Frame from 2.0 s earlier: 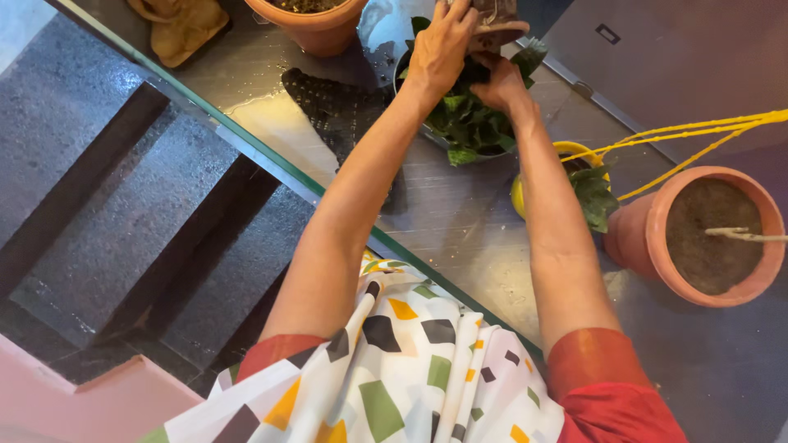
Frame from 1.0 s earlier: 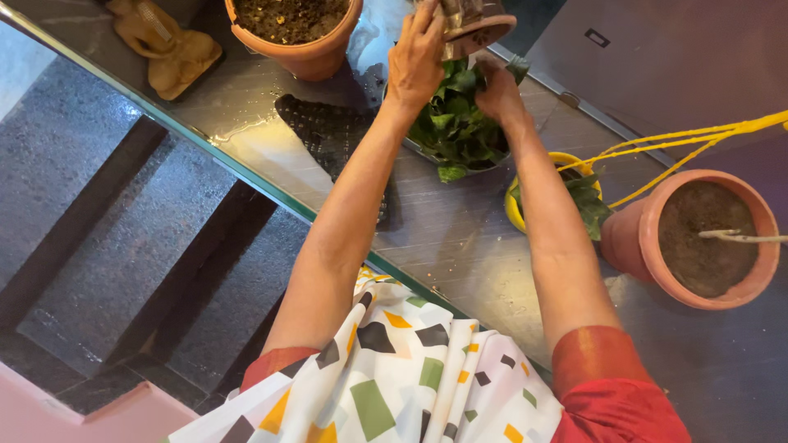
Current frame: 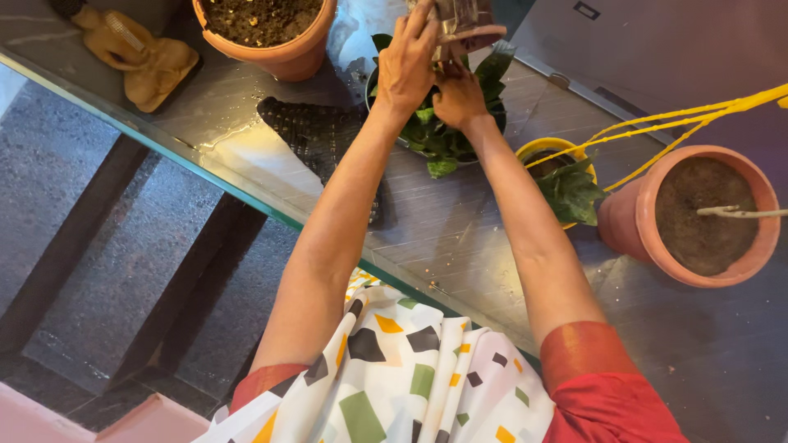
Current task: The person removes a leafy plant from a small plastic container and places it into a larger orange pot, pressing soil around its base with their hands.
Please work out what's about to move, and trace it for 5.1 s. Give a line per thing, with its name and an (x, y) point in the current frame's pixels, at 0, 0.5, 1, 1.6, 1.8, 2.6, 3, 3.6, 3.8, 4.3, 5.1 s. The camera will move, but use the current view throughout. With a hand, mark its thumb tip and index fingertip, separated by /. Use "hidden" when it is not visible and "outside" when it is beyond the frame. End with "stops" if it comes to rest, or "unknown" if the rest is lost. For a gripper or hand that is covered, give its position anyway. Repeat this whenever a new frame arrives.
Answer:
dark brown plastic container with pink rim: (465, 20) (468, 25) (479, 26) (484, 28) (483, 29) (496, 29) (503, 34) (518, 38) (520, 42) (521, 54) (572, 62)
left hand: (422, 54)/(434, 21) (426, 51)/(434, 26) (435, 54)/(443, 35) (443, 55)/(448, 34) (442, 52)/(449, 39) (447, 47)/(457, 32) (457, 59)/(472, 43) (483, 59)/(488, 34) (481, 46)/(497, 30) (463, 54)/(472, 22) (485, 100)/(497, 80)
right hand: (438, 94)/(433, 65) (506, 89)/(520, 53) (488, 83)/(523, 53) (477, 99)/(486, 77) (477, 101)/(485, 78) (470, 109)/(478, 83) (470, 108)/(476, 83) (524, 75)/(561, 15) (517, 75)/(559, 11) (545, 85)/(576, 42) (583, 115)/(640, 62)

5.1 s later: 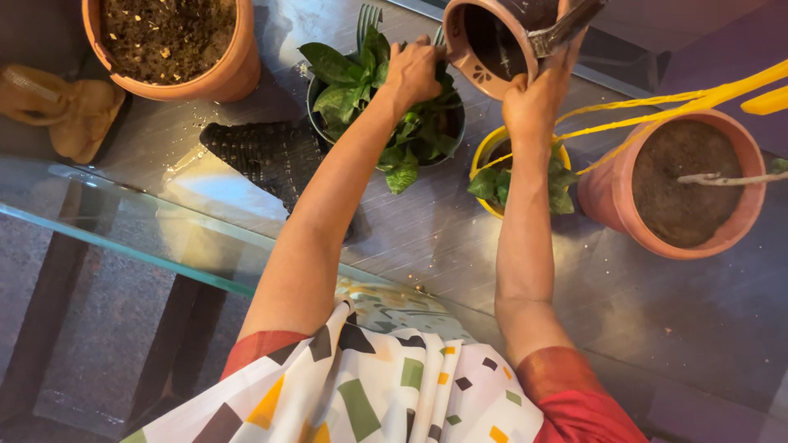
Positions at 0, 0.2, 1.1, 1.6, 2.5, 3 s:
dark brown plastic container with pink rim: (505, 30) (505, 36) (510, 41) (495, 50) (481, 41) (451, 39)
left hand: (436, 85)/(444, 62) (439, 90)/(440, 81) (436, 104)/(456, 91) (424, 108)/(440, 103) (435, 47)/(438, 17) (421, 68)/(425, 23)
right hand: (530, 79)/(569, 14) (531, 87)/(569, 20) (535, 91)/(572, 29) (493, 89)/(544, 28) (511, 70)/(538, 5) (450, 77)/(478, 16)

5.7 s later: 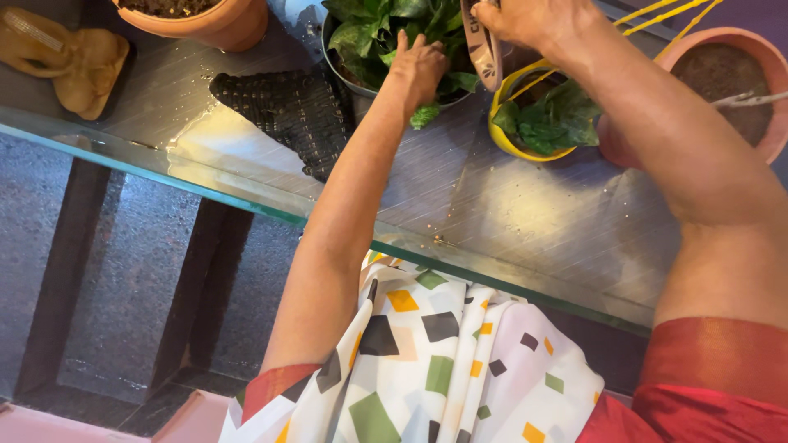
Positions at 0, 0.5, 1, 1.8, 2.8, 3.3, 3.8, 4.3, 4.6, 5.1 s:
dark brown plastic container with pink rim: hidden (515, 42) (510, 60) (482, 80) (449, 106) (445, 111) (444, 111) (442, 116) (442, 112) (421, 69)
left hand: (426, 86)/(442, 64) (428, 78)/(444, 63) (434, 82)/(446, 45) (433, 62)/(436, 46) (383, 50)/(386, 43) (359, 109)/(359, 106) (368, 106)/(368, 115) (367, 90)/(363, 95) (388, 51)/(372, 78) (368, 3)/(360, 41)

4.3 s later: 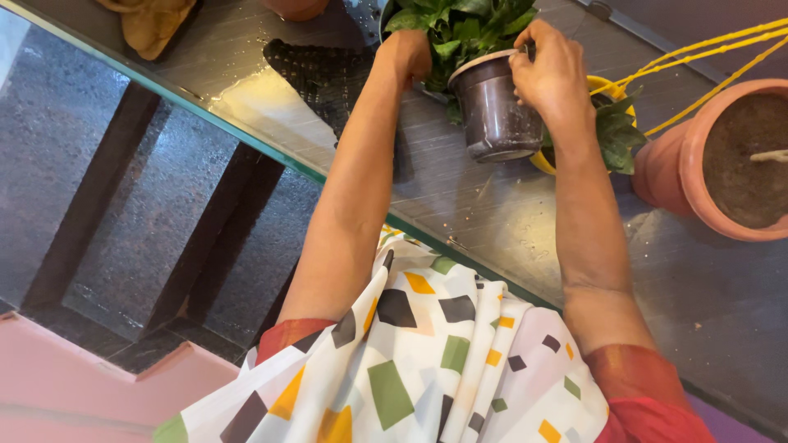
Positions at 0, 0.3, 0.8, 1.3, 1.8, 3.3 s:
dark brown plastic container with pink rim: (497, 107) (502, 101) (488, 58) (431, 42) (385, 46) (360, 52)
left hand: (420, 75)/(415, 79) (450, 40)/(427, 64) outside/(429, 22) outside outside outside
right hand: (514, 50)/(519, 43) (528, 38)/(531, 33) (523, 11)/outside (447, 47)/(456, 4) (388, 82)/(403, 26) (390, 79)/(387, 73)

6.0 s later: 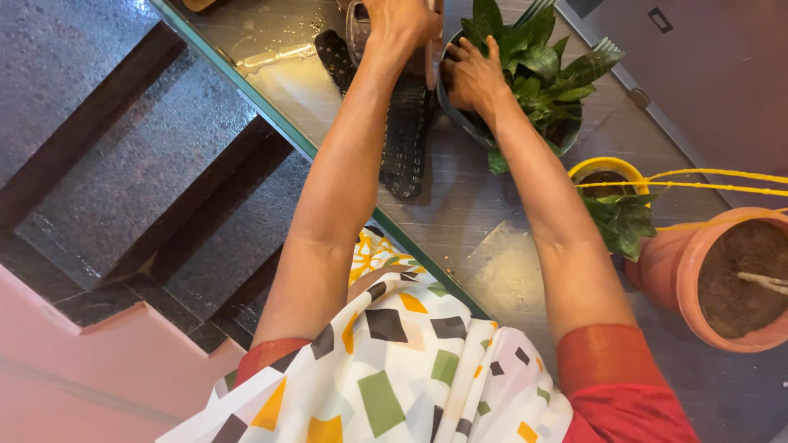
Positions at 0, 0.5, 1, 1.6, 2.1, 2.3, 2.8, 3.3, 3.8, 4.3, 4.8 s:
dark brown plastic container with pink rim: hidden (397, 35) (414, 35) (416, 39) (413, 53) (412, 61) (412, 66) (408, 64) (412, 73) (415, 84) (402, 77)
right hand: (457, 90)/(445, 61) (461, 84)/(451, 61) (462, 85)/(451, 65) (458, 87)/(454, 77) (457, 95)/(453, 70) (459, 86)/(453, 59) (459, 126)/(459, 75) (454, 129)/(469, 70) (473, 119)/(465, 80) (471, 118)/(466, 79) (456, 131)/(464, 89)

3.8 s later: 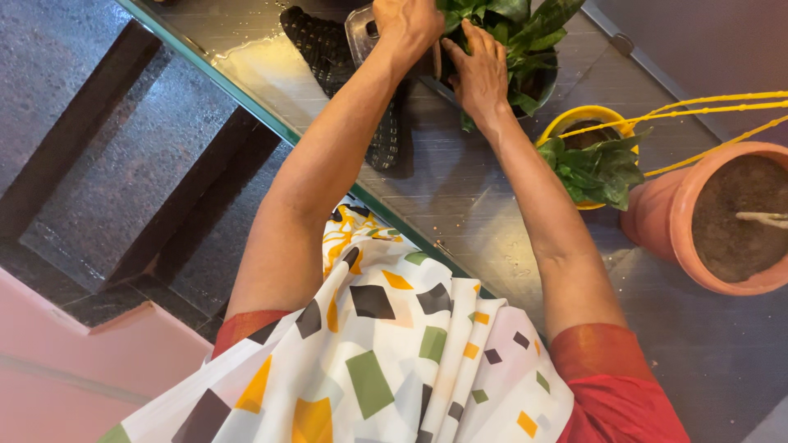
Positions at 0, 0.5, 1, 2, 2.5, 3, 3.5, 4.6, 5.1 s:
dark brown plastic container with pink rim: (392, 39) (394, 50) (379, 42) outside outside outside outside outside outside
left hand: (433, 5)/(427, 1) (429, 11)/(421, 3) (411, 16)/outside outside outside outside outside (496, 8)/outside (493, 13)/outside
right hand: (458, 82)/(445, 40) (456, 81)/(446, 39) (441, 96)/(445, 50) (471, 42)/(475, 11) (480, 7)/outside (485, 1)/outside (483, 25)/outside (511, 35)/outside (516, 40)/(537, 6)

